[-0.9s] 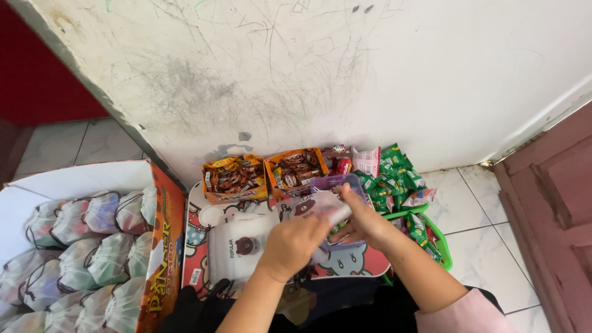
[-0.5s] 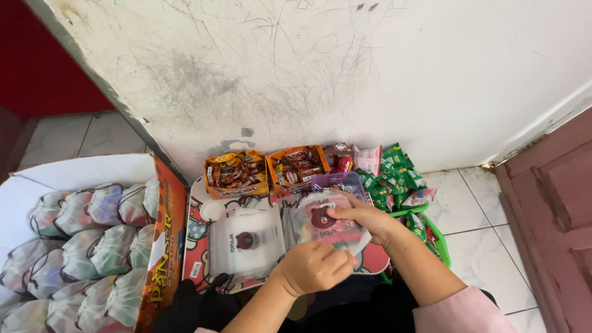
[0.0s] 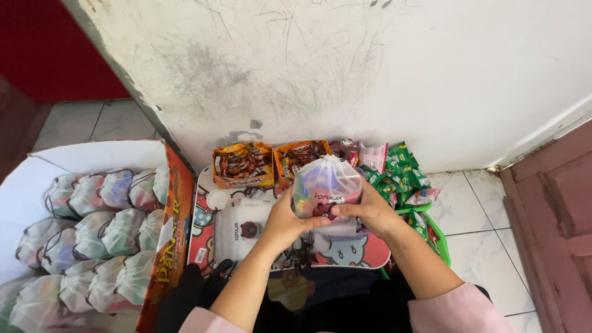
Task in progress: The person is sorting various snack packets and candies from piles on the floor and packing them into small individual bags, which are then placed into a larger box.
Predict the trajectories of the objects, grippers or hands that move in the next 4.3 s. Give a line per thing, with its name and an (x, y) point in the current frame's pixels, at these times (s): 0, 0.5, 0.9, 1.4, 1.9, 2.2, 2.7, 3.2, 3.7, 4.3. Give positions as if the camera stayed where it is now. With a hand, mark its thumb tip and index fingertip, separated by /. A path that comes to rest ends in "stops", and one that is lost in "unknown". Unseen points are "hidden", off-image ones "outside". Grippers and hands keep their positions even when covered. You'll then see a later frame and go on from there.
filled translucent drawstring bag with bear print: (327, 191) (241, 178) (37, 293) outside (132, 324) (93, 330) (93, 330) hidden hidden hidden
pink and white snack packet: (373, 156) (373, 156) (373, 156) (373, 156) (373, 156) (373, 156) (373, 156) (373, 156) (373, 156) (378, 139)
left hand: (335, 224)/(309, 186) (258, 191)/(204, 169) (55, 317)/(5, 283) outside/(113, 325) (132, 314)/(140, 312) outside/(74, 327) outside/(61, 328) (122, 244)/(101, 218) (290, 221)/(290, 206) (303, 208)/(303, 190)
right hand: (324, 213)/(332, 166) (328, 196)/(325, 171) (318, 211)/(312, 187) (316, 229)/(309, 206) (322, 233)/(313, 210) (327, 230)/(318, 209) (331, 229)/(323, 209) (360, 208)/(358, 190) (384, 167)/(392, 161) (382, 135)/(385, 142)

